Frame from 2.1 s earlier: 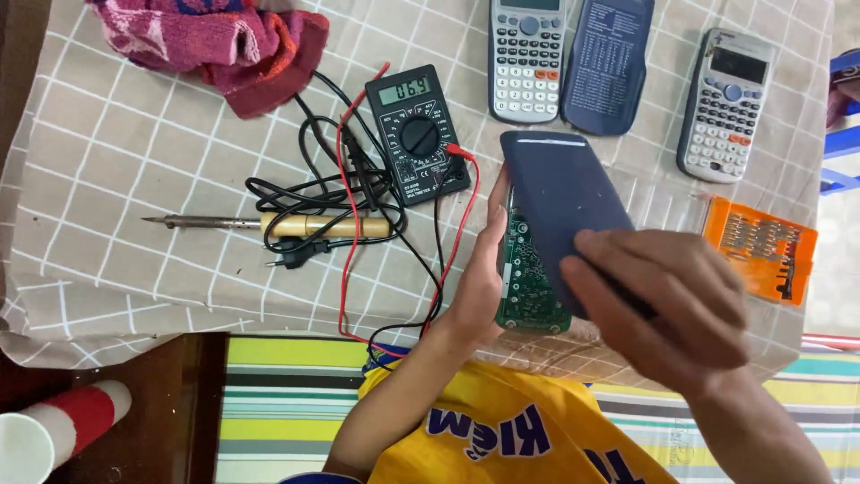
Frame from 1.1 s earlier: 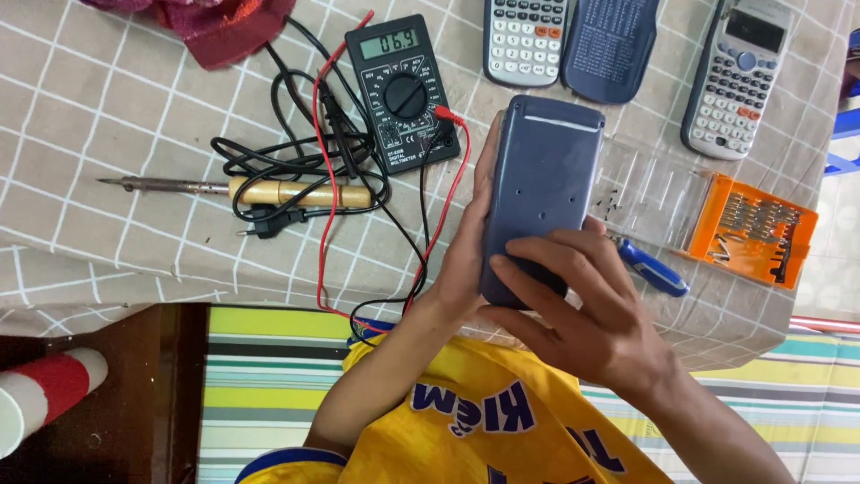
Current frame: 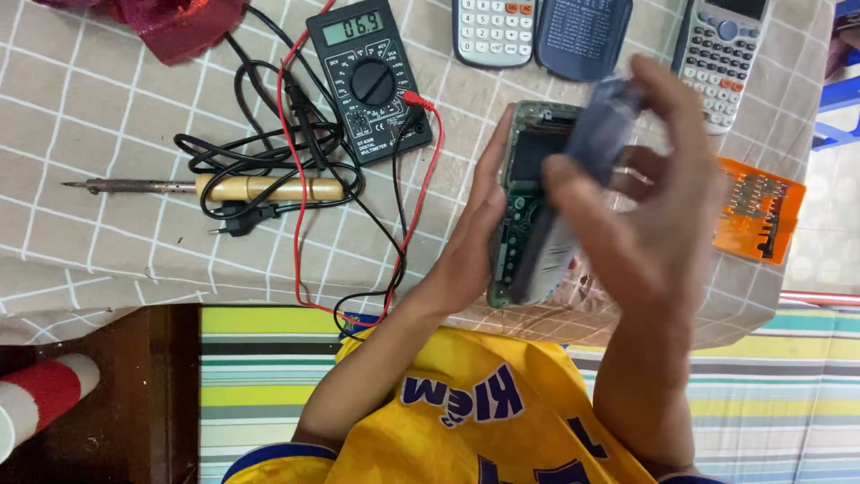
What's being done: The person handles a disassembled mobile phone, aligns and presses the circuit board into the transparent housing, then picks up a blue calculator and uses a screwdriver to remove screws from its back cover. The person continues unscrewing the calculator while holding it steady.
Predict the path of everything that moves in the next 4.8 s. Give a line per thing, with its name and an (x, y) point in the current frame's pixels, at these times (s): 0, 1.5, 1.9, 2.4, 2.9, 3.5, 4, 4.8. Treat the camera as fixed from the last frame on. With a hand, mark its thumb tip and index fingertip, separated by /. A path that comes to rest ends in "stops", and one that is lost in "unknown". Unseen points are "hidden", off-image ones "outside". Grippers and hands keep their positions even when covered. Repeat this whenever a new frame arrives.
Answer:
dark blue calculator back cover: (575, 188) (668, 137) (668, 137) (650, 139) (573, 174) (521, 182) (520, 182) (496, 183)
calculator body with green circuit board: (527, 202) (531, 186) (536, 190) (523, 193) (503, 191) hidden hidden hidden
left hand: (501, 189)/(509, 119) (478, 167)/(472, 110) (482, 166)/(475, 107) (478, 166)/(492, 105) (473, 169)/(474, 109) (441, 177)/(479, 121) (429, 185)/(472, 110) (436, 186)/(472, 127)
right hand: (561, 163)/(627, 62) (485, 152)/(583, 100) (487, 159)/(591, 111) (605, 154)/(701, 108) (528, 219)/(611, 153) (464, 203)/(550, 132) (468, 203)/(544, 141) (470, 199)/(502, 142)

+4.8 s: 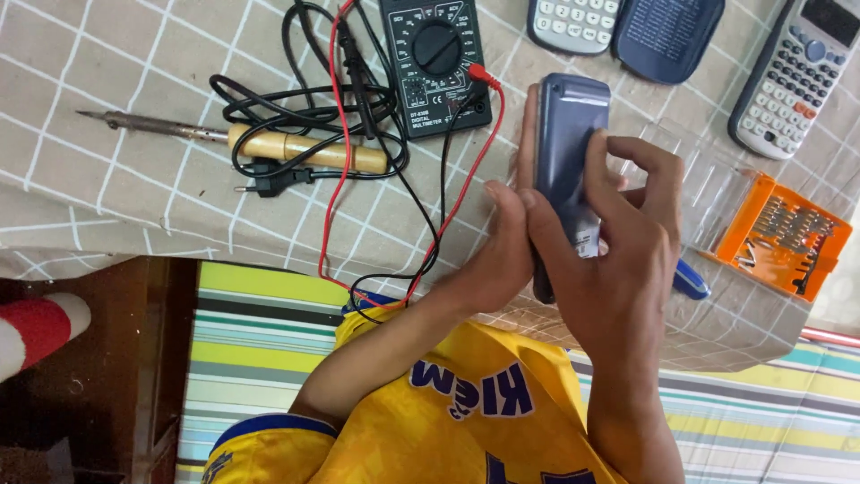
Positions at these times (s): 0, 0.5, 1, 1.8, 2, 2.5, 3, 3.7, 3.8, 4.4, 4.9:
dark blue calculator back cover: (567, 181) (578, 201) (582, 202) (590, 204) (591, 208) (610, 141) (596, 166) (569, 145) (567, 145) (566, 158) (559, 202)
calculator body with green circuit board: hidden (553, 207) (569, 195) (579, 204) (580, 203) hidden hidden hidden hidden hidden hidden
left hand: (495, 174)/(536, 114) (542, 182)/(546, 94) (558, 202)/(592, 148) (570, 212)/(596, 157) (574, 215)/(598, 155) (538, 217)/(517, 160) (512, 219)/(499, 202) (502, 222)/(471, 184) (497, 219)/(469, 185) (468, 219)/(436, 175) (469, 249)/(441, 206)
right hand: (533, 194)/(579, 136) (556, 162)/(601, 132) (595, 131)/(582, 112) (606, 155)/(591, 137) (604, 150)/(592, 139) (664, 32)/(668, 26) (633, 64)/(641, 62) (625, 47)/(629, 50) (625, 47)/(628, 56) (660, 182)/(660, 67) (636, 178)/(659, 150)

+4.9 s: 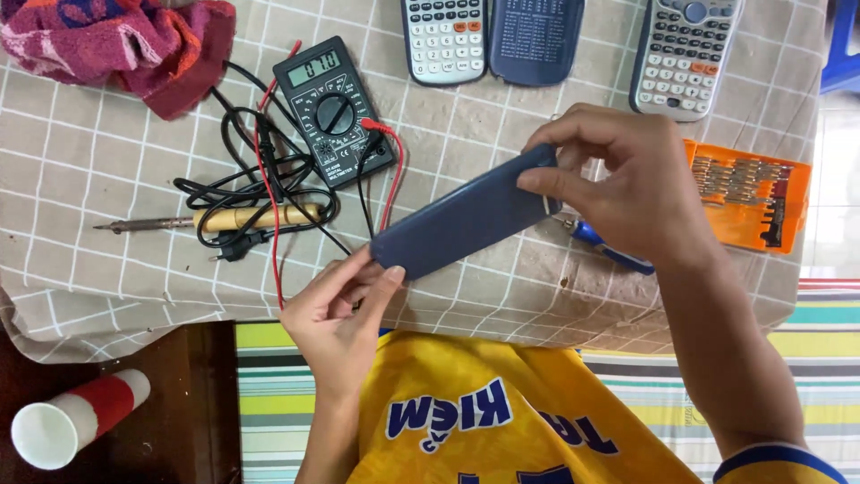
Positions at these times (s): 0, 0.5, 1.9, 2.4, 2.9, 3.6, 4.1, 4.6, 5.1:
dark blue calculator back cover: (465, 215) (477, 260) (455, 209) (441, 209) (448, 192) stops
blue-handled screwdriver: (605, 243) (605, 243) (605, 243) (605, 243) (573, 252) (621, 79) (612, 70) (628, 66) (678, 80)
left hand: (398, 273)/(367, 240) (369, 299)/(368, 293) (405, 264)/(362, 226) (443, 253)/(403, 217) (450, 253)/(415, 160) (467, 237)/(407, 180) (465, 243)/(402, 179) (460, 236)/(410, 191) (514, 265)/(480, 205)
right hand: (518, 180)/(528, 152) (540, 202)/(557, 206) (454, 169)/(444, 163) (414, 183)/(405, 169) (549, 245)/(563, 241) (626, 5)/(632, 31) outside (602, 18)/(636, 11) (765, 15)/(777, 68)

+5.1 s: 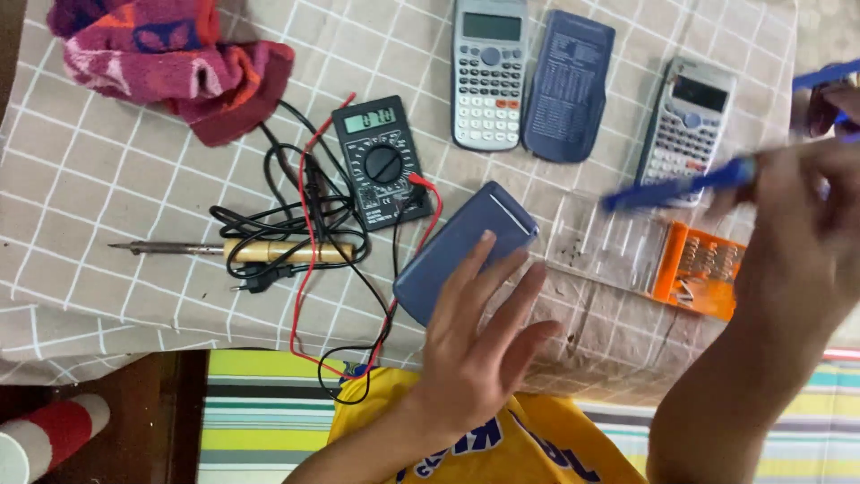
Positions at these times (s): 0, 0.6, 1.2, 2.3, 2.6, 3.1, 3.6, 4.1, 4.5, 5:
blue-handled screwdriver: (692, 183) (607, 359) (609, 369) (601, 382) (597, 391) (568, 362) (556, 321) (850, 341) (840, 352) (805, 282)
left hand: (556, 329)/(538, 275) (589, 372)/(591, 348) (566, 366)/(580, 334) (554, 374)/(569, 339) (555, 385)/(556, 346) (545, 345)/(540, 364) (557, 345)/(529, 342) (584, 237)/(585, 245) (580, 236)/(579, 254) (590, 236)/(597, 243)
right hand: (769, 150)/(779, 193) (816, 386)/(801, 394) (698, 374)/(689, 365) (704, 371)/(671, 377) (666, 360)/(648, 376) (646, 332)/(614, 337) (557, 338)/(556, 294) (758, 340)/(755, 321) (756, 342)/(778, 317) (729, 277)/(748, 274)

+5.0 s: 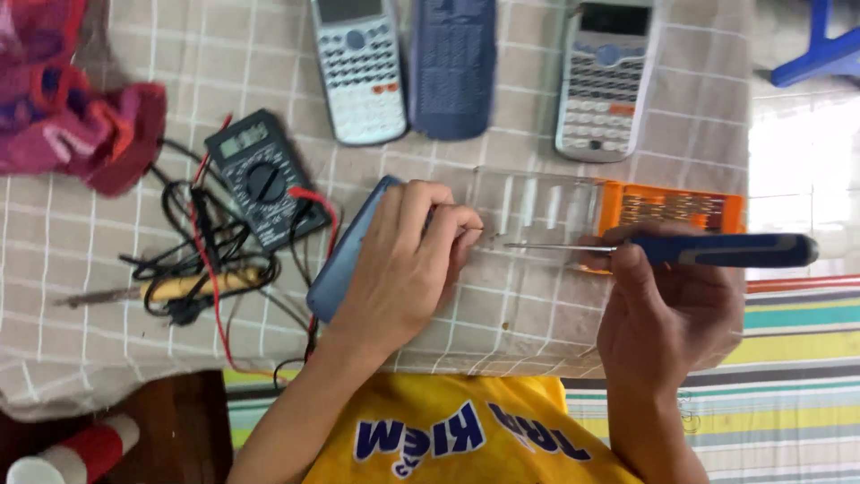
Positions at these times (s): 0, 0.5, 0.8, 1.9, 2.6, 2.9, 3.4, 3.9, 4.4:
blue-handled screwdriver: (692, 250) (570, 240) (566, 235) (568, 215) (548, 213) (537, 232) (522, 251) (505, 223) (471, 216)
tiny screw: (484, 230) (401, 265) (406, 265) (424, 244) (435, 229) (434, 230) hidden hidden hidden
left hand: (458, 227)/(468, 233) (387, 265)/(391, 257) (392, 258)/(393, 251) (413, 245)/(417, 237) (418, 239)/(425, 224) (418, 238)/(429, 227) (406, 250)/(414, 230) (401, 243)/(406, 231) (419, 243)/(410, 212)
right hand: (628, 248)/(656, 238) (505, 240)/(530, 230) (499, 237)/(519, 236) (492, 218)/(516, 210) (466, 215)/(497, 212) (461, 221)/(490, 222) (450, 233)/(470, 235) (435, 221)/(457, 227) (439, 244)/(497, 192)

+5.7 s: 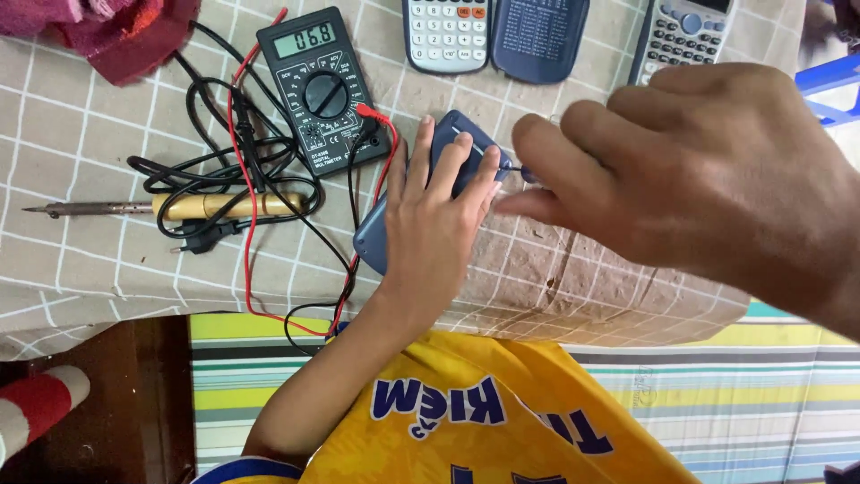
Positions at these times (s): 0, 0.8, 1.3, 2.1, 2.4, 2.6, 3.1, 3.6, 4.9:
blue-handled screwdriver: (524, 172) (549, 175) (543, 175) (540, 172) (539, 170) (538, 169) (549, 166) (551, 164) (595, 152)
right hand: (493, 204)/(571, 151) (512, 217)/(588, 156) (565, 187)/(514, 131) (565, 183)/(494, 132) (525, 201)/(536, 54) (620, 159)/(512, 130) (568, 169)/(583, 143) (604, 152)/(583, 144) (551, 142)/(580, 131)

